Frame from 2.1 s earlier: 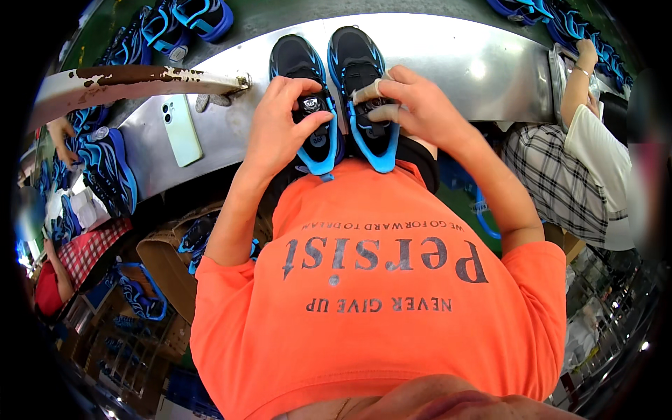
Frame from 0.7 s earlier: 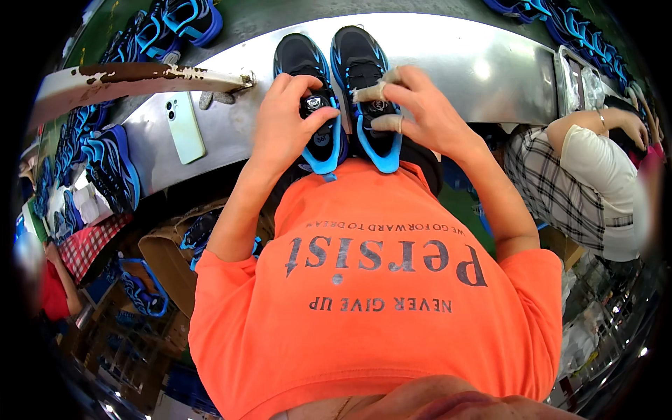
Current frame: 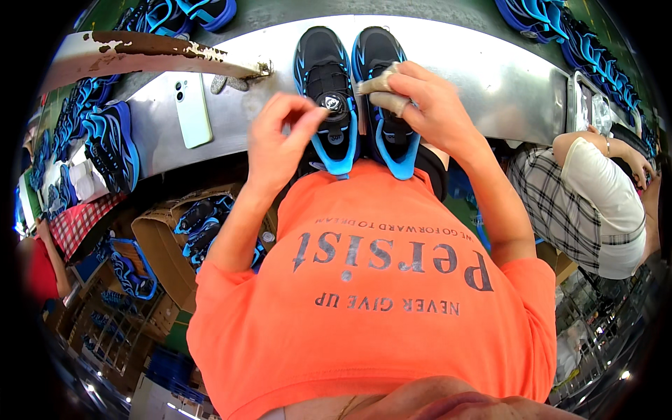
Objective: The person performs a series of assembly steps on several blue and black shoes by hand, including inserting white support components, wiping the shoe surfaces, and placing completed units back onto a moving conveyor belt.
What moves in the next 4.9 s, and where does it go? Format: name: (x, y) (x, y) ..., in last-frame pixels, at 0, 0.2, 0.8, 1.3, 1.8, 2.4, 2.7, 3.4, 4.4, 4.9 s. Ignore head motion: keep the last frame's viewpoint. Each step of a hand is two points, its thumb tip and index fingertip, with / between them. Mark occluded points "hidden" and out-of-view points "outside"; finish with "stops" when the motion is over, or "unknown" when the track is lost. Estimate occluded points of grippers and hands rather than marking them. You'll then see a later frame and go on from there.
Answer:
black and blue sneaker: (328, 97) (326, 97) (325, 90) (325, 90) (325, 90) (325, 90) (328, 88) outside stops
black and blue sneaker: (385, 100) (386, 98) (383, 96) (388, 101) (385, 100) (390, 102) (388, 98) outside stops
black and blue sneaker: hidden hidden hidden hidden hidden hidden hidden outside (345, 90) (344, 96)
black and blue sneaker: hidden hidden hidden hidden hidden hidden hidden outside (407, 106) (409, 109)
left hand: (321, 115)/(324, 104) (319, 132)/(335, 136) (380, 142)/(393, 145) (387, 131)/(379, 124) (398, 120)/(391, 99) (384, 152)/(384, 140) (388, 161)/(376, 151) (359, 70)/(356, 67) (351, 111)/(371, 86) (338, 126)/(365, 113)
right hand: (383, 101)/(368, 87) (343, 114)/(322, 98) (412, 108)/(397, 86) (401, 128)/(397, 83) (377, 130)/(385, 86) (387, 120)/(388, 97) (415, 85)/(405, 74) (490, 19)/(499, 2) (416, 122)/(406, 94) (426, 126)/(407, 107)

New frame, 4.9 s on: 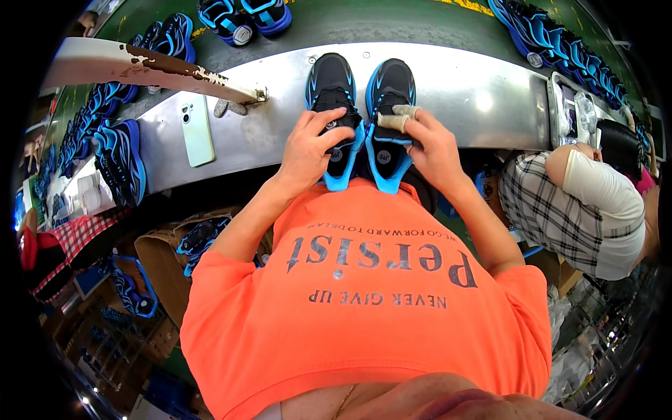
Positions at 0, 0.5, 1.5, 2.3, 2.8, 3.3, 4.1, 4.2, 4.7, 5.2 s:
left hand: (326, 144)/(350, 130) (334, 139)/(355, 118) (351, 127)/(351, 117) (343, 126)/(350, 107) (346, 125)/(343, 106) (401, 150)/(406, 154) (409, 149)/(414, 147) (410, 150)/(415, 147) (411, 148)/(416, 145) (411, 145)/(414, 142)
right hand: (409, 138)/(388, 120) (375, 159)/(373, 122) (393, 138)/(384, 118) (396, 127)/(390, 116) (394, 137)/(393, 119) (401, 136)/(397, 118) (406, 138)/(400, 117) (409, 142)/(399, 117) (407, 140)/(403, 124) (402, 134)/(400, 119)

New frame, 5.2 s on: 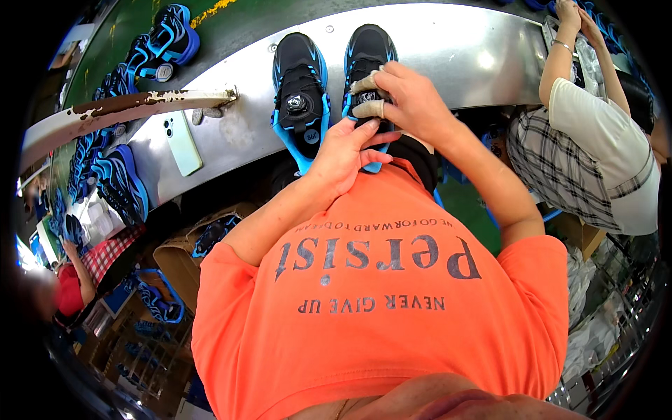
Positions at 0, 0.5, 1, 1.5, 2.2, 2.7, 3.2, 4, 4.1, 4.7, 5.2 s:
black and blue sneaker: (300, 100) (300, 100) (306, 105) (304, 105) (301, 106) (299, 107) (295, 106) (295, 110) (292, 111) (286, 112) (290, 103)
left hand: (377, 119)/(384, 115) (384, 119)/(392, 118) (315, 118)/(316, 98) (307, 118)/(307, 84) (303, 117)/(310, 90) (296, 120)/(313, 97) (292, 112)/(309, 95) (306, 119)/(293, 112) (305, 118)/(292, 109) (292, 145)/(304, 136) (338, 164)/(344, 142)
right hand: (366, 110)/(361, 95) (364, 112)/(367, 93) (300, 72)/(292, 46) (283, 73)/(269, 52) (286, 70)/(274, 50) (289, 71)/(277, 51) (291, 69)/(281, 48) (316, 123)/(299, 95) (313, 124)/(296, 94) (294, 121)/(291, 108) (364, 83)/(350, 65)

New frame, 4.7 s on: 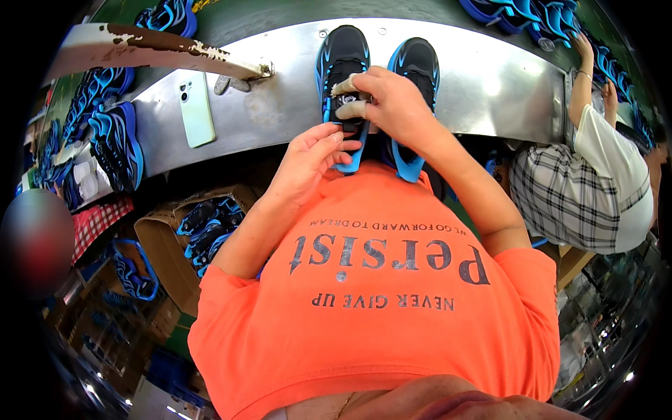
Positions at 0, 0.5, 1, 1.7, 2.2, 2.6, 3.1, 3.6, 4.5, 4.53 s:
black and blue sneaker: (343, 98) (353, 91) (350, 26) outside stops
black and blue sneaker: (412, 105) (412, 106) (391, 40) outside stops
black and blue sneaker: hidden hidden outside (414, 22) (376, 93) (360, 100) (359, 95) stops
black and blue sneaker: hidden hidden (529, 15) (472, 50) (443, 118) (432, 116) (432, 116) (432, 120) stops
left hand: (338, 134)/(347, 127) (382, 162)/(388, 142) (360, 41)/(349, 42) (372, 79)/(351, 54) (363, 101)/(370, 64) (354, 127)/(374, 118) (346, 120)/(375, 94) (351, 124)/(378, 92) (377, 109)/(373, 94) (377, 109)/(374, 94)
right hand: (347, 109)/(345, 95) (429, 91)/(419, 69) (475, 61)/(470, 48) (435, 54)/(445, 40) (435, 134)/(435, 94) (428, 137)/(416, 125) (429, 137)/(421, 109) (422, 147)/(415, 115) (435, 126)/(433, 109) (434, 126)/(436, 111)

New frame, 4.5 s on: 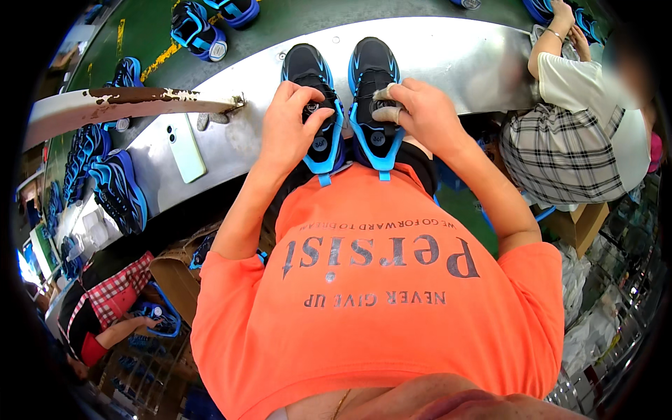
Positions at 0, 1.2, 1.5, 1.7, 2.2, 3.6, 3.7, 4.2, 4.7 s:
left hand: (327, 113)/(321, 100) (313, 115)/(320, 92) (375, 139)/(384, 140) (381, 129)/(391, 131) (377, 122)/(387, 124) (390, 115)/(367, 105) (389, 120)/(372, 105) (377, 150)/(375, 142) (377, 153)/(380, 140)
right hand: (385, 114)/(383, 100) (384, 118)/(377, 101) (386, 119)/(375, 101) (381, 114)/(373, 100) (385, 112)/(369, 92) (375, 129)/(373, 86) (377, 130)/(374, 90) (385, 123)/(378, 97) (383, 118)/(377, 99)

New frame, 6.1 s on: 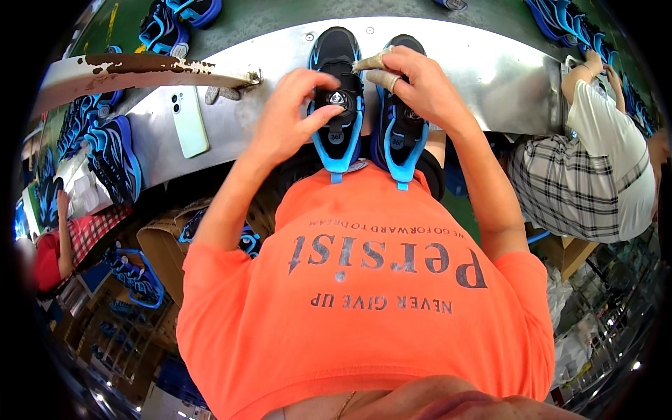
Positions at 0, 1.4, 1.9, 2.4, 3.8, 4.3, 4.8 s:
black and blue sneaker: (336, 99) (338, 97) (336, 98) (297, 11) outside stops
black and blue sneaker: (402, 109) (404, 109) (404, 109) (362, 25) outside stops
black and blue sneaker: hidden hidden hidden outside outside (325, 88) (336, 90)
black and blue sneaker: hidden hidden hidden outside (396, 118) (400, 110) (400, 106)
left hand: (328, 106)/(330, 90) (360, 153)/(367, 140) (377, 171)/(381, 149) (338, 30)/(326, 36) (310, 88)/(294, 57) (325, 108)/(342, 85) (333, 113)/(355, 102)
right hand: (374, 77)/(362, 62) (366, 83)/(359, 67) (334, 112)/(329, 94) (447, 42)/(442, 28) (411, 147)/(405, 106) (407, 119)/(396, 93) (407, 124)/(391, 105)

